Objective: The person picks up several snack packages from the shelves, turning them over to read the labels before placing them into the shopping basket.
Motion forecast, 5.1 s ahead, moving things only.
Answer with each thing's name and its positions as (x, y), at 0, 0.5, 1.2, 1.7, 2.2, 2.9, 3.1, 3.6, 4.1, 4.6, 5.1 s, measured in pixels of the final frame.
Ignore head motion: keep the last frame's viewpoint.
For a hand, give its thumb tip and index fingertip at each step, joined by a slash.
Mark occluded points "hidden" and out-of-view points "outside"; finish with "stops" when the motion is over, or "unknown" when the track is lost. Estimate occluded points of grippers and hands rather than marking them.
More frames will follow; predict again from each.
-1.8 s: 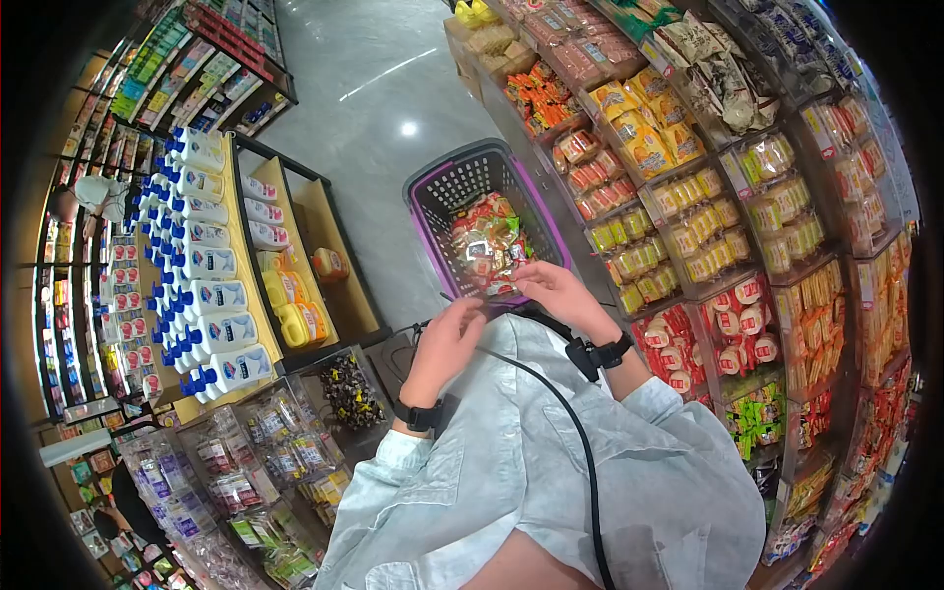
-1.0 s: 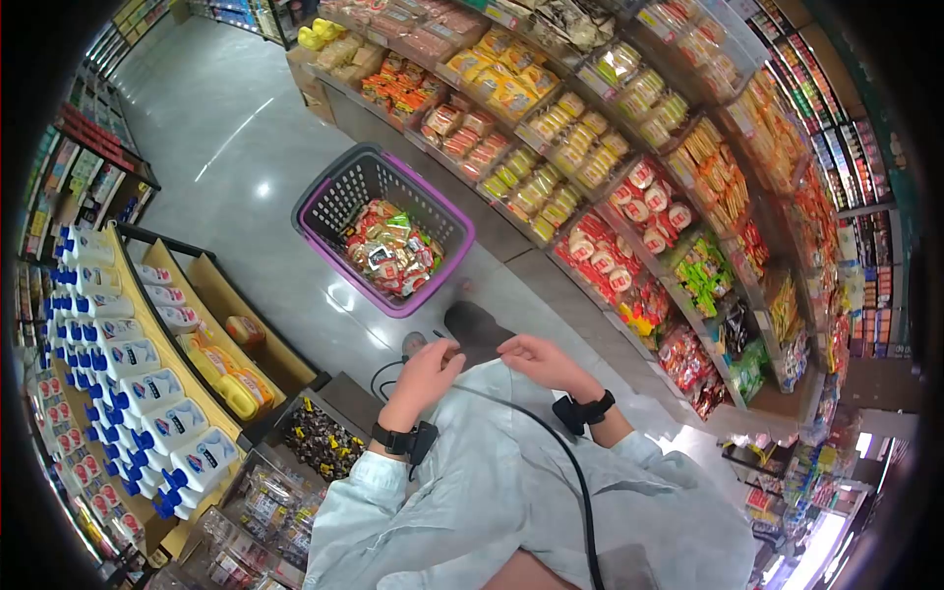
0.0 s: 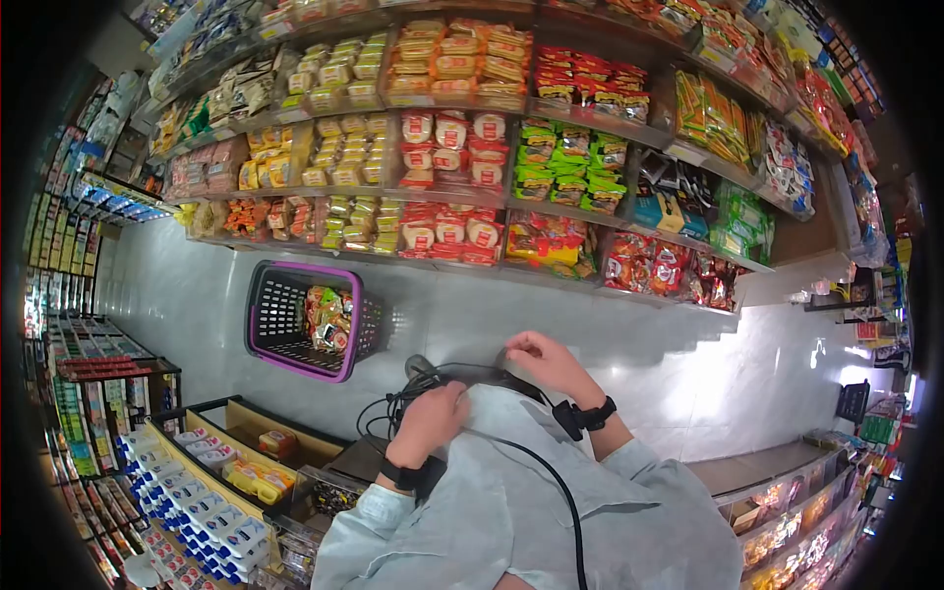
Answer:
small orange-edged wrapped cake: (451, 86) (451, 86) (451, 86) (451, 86) (454, 86) (491, 199) (475, 222) (483, 267) (457, 359) (350, 398) (270, 408)
left hand: (466, 402)/(462, 391) (481, 330)/(478, 320) (432, 242)/(436, 234) (484, 88)/(487, 82) (495, 81)/(489, 62) (451, 195)/(458, 180) (433, 209)/(435, 203) (451, 257)/(449, 248) (429, 363)/(422, 362) (316, 409)/(313, 416) (245, 420)/(249, 419)
right hand: (514, 355)/(510, 348) (510, 329)/(507, 321) (471, 243)/(476, 239) (536, 157)/(532, 151) (558, 143)/(551, 137) (474, 204)/(482, 186) (459, 228)/(473, 210) (469, 270)/(477, 256) (462, 375)/(462, 353) (349, 406)/(348, 389) (260, 414)/(258, 398)

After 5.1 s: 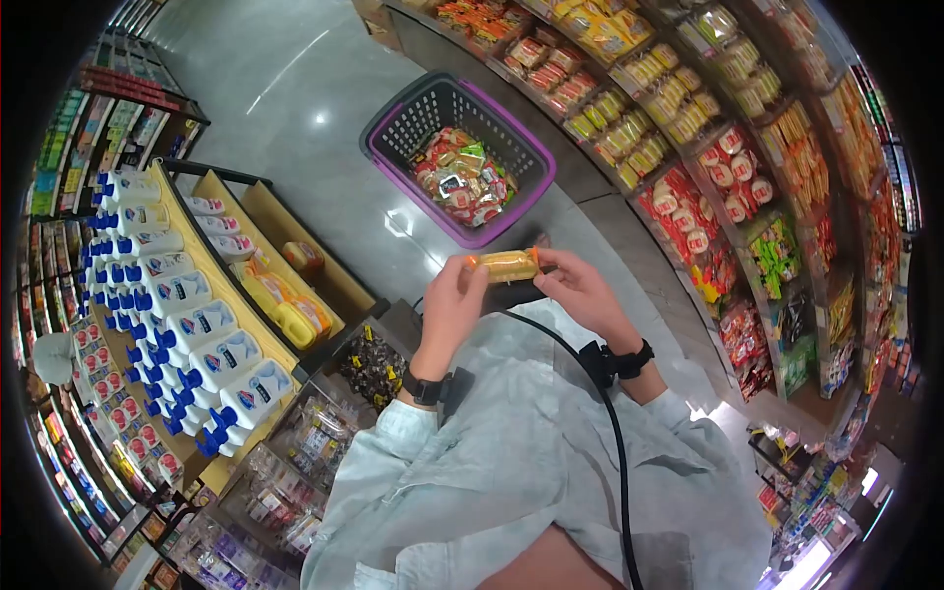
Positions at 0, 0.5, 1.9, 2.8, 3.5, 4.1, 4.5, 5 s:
red snack bag with yellow lettering: (816, 253) (816, 253) (816, 253) (816, 253) (816, 253) (817, 253) (802, 239) (804, 227)
left hand: (482, 267)/(474, 266) (506, 175)/(489, 165) (507, 312)/(502, 300) (693, 384)/(685, 374) (734, 322)/(730, 312) (838, 291)/(843, 276) (819, 263)/(819, 243) (817, 261)/(815, 239)
right hand: (538, 280)/(532, 253) (542, 146)/(527, 132) (578, 348)/(579, 333) (686, 413)/(686, 402) (769, 355)/(768, 350) (838, 283)/(841, 278) (829, 270)/(825, 262) (822, 258)/(819, 252)

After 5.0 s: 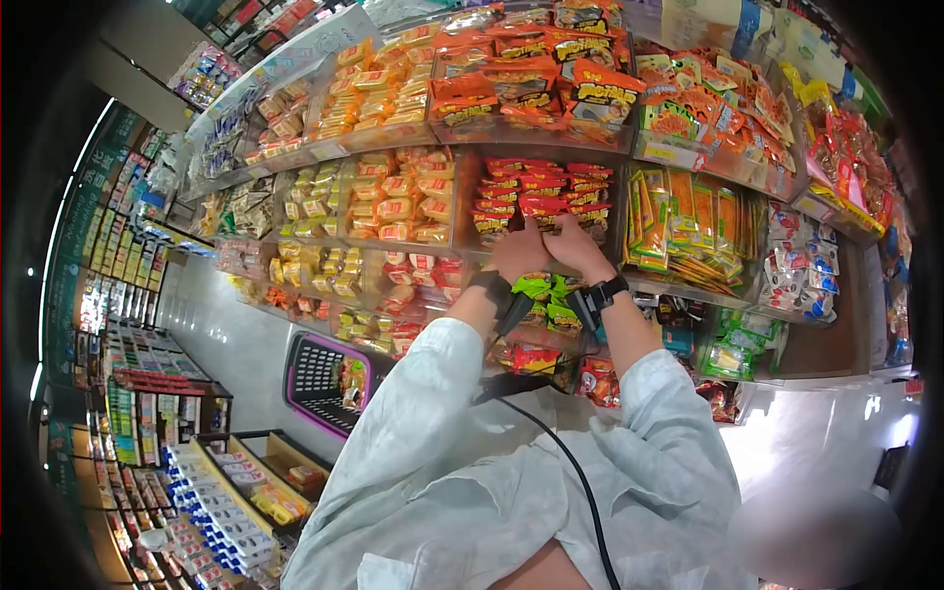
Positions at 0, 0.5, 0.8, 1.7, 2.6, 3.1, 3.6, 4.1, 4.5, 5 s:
red snack bag with yellow lettering: (541, 209) (527, 286) (477, 406) (468, 510) (370, 523) (335, 501) (276, 441) hidden hidden hidden
left hand: (544, 243)/(527, 221) (485, 326)/(467, 267) (443, 406)/(447, 378) (424, 525)/(426, 528) (330, 545)/(340, 544) (303, 510)/(310, 510) (253, 458)/(256, 454) (256, 422)/(257, 414) (235, 420)/(239, 413) (228, 424)/(232, 420)
right hand: (544, 231)/(558, 218) (517, 301)/(542, 276) (461, 415)/(473, 386) (476, 526)/(470, 509) (363, 534)/(361, 520) (318, 506)/(318, 496) (263, 431)/(263, 420) (274, 406)/(276, 398) (253, 412)/(257, 406) (244, 425)/(248, 421)

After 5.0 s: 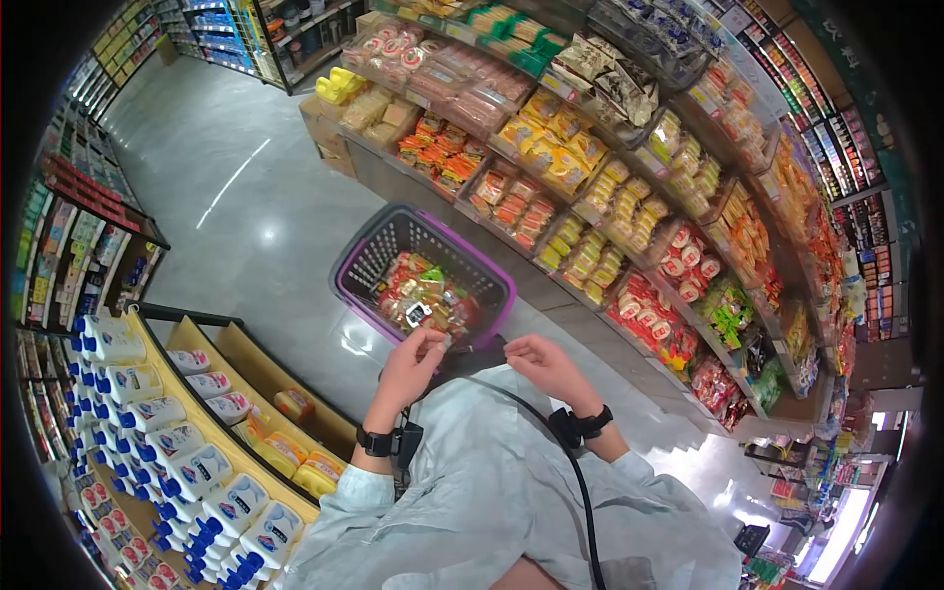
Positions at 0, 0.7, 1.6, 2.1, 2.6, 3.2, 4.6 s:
yellow snack packet: (568, 173) (568, 173) (568, 173) (568, 173) (562, 166) (572, 155) (420, 256)
left hand: (443, 348)/(444, 340) (479, 313)/(476, 307) (507, 233)/(505, 228) (442, 209)/(441, 207) (499, 160)/(495, 160) (580, 159)/(582, 140) (406, 251)/(402, 258)
right hand: (512, 360)/(508, 351) (524, 318)/(515, 310) (537, 238)/(533, 237) (534, 203)/(532, 204) (575, 164)/(579, 150) (593, 160)/(595, 154) (441, 253)/(440, 224)

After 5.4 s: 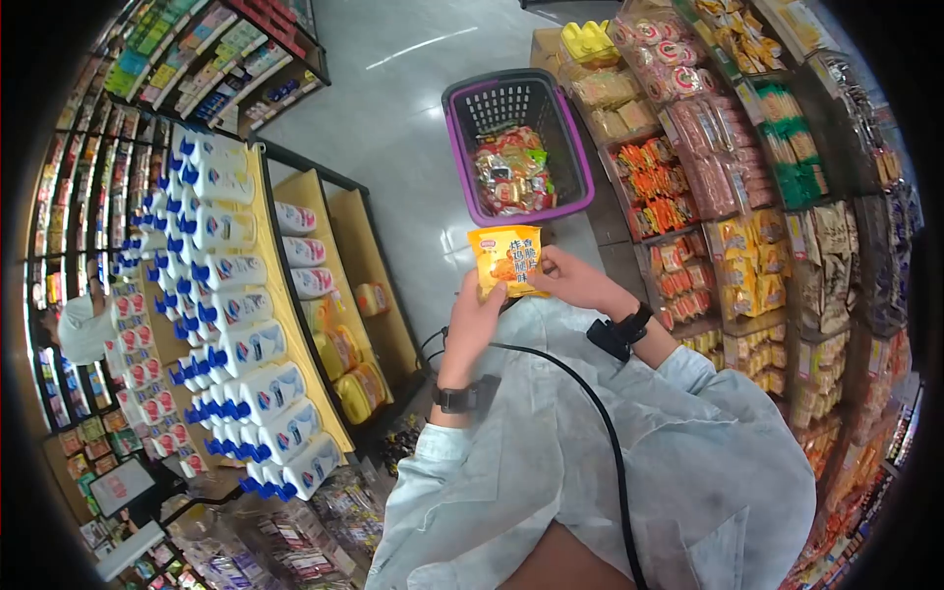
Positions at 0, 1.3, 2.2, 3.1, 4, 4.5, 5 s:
yellow snack packet: (732, 240) (732, 240) (732, 240) (732, 240) (712, 242) (736, 271) (691, 378)
left hand: (500, 283)/(495, 270) (545, 158)/(539, 154) (492, 250)/(494, 250) (710, 345)/(707, 341) (726, 260)/(738, 248) (764, 288)/(783, 284) (736, 397)/(757, 393)
right hand: (527, 278)/(527, 263) (605, 153)/(604, 149) (571, 342)/(580, 331) (716, 407)/(716, 400) (741, 360)/(739, 357) (749, 353)/(753, 347) (733, 407)/(736, 394)

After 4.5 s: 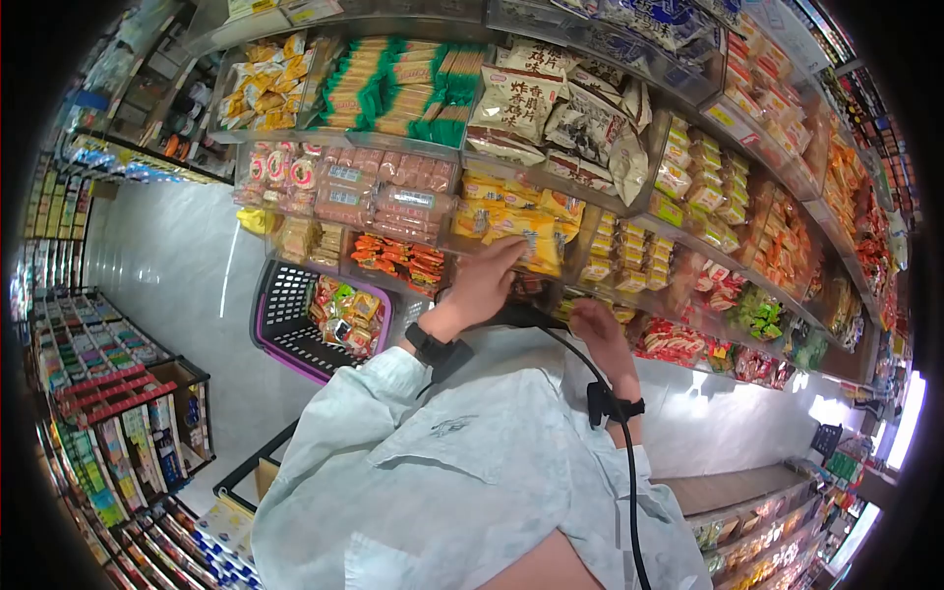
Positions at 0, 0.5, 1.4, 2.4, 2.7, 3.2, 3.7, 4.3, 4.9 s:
yellow snack packet: (512, 235) (586, 336) (513, 388) (396, 346) (355, 347) (360, 315) (360, 315) (360, 315) hidden
left hand: (509, 276)/(525, 243) (585, 393)/(607, 362) (463, 474)/(460, 461) (316, 453)/(298, 440) (288, 431)/(274, 424) (309, 442)/(295, 423) (380, 479)/(379, 465) (421, 457)/(418, 445) (546, 410)/(542, 393)
right hand: (572, 323)/(576, 304) (608, 379)/(607, 354) (479, 481)/(470, 459) (316, 422)/(314, 394) (292, 406)/(286, 372) (322, 396)/(323, 380) (411, 466)/(408, 453) (493, 451)/(491, 437) (608, 396)/(606, 386)

